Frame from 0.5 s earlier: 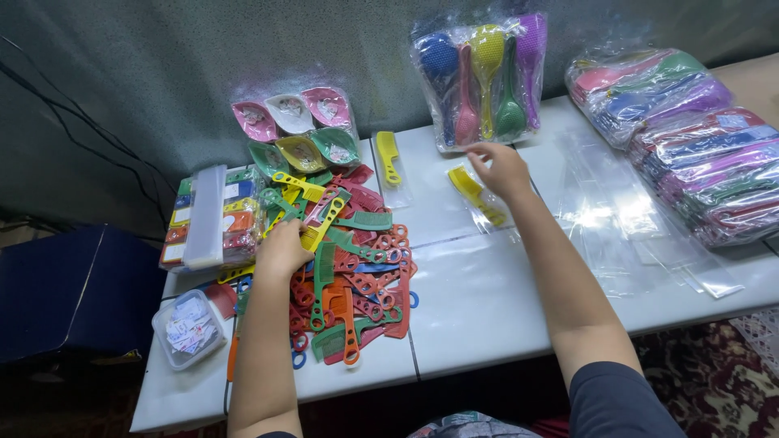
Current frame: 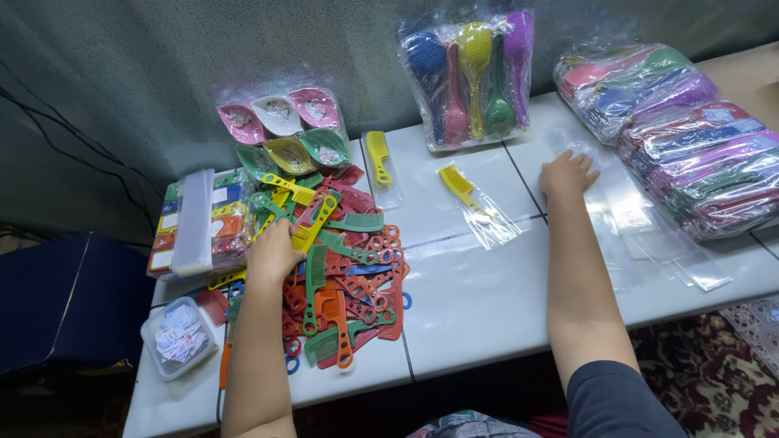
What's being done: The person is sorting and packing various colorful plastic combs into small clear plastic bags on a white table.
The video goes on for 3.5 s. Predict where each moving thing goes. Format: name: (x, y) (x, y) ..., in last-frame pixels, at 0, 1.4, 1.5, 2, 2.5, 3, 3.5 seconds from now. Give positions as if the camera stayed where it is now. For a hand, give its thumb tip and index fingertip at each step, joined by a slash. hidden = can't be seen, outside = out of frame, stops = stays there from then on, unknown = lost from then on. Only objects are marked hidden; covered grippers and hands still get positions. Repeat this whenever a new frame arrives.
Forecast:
yellow plastic comb: hidden (307, 209) (309, 209) (317, 203) (327, 195) (339, 202) (343, 209)
small clear plastic bag: hidden (569, 150) (568, 150) (489, 114) (459, 132) (442, 177) (413, 194)
left hand: (304, 257)/(293, 237) (296, 231)/(290, 226) (295, 229)/(290, 222) (315, 219)/(313, 209) (348, 218)/(344, 204) (367, 226)/(359, 212) (369, 231)/(372, 222)
right hand: (548, 162)/(571, 153) (564, 159)/(585, 148) (568, 161)/(580, 155) (494, 128)/(490, 121) (452, 147)/(442, 138) (455, 161)/(403, 163) (411, 192)/(395, 186)

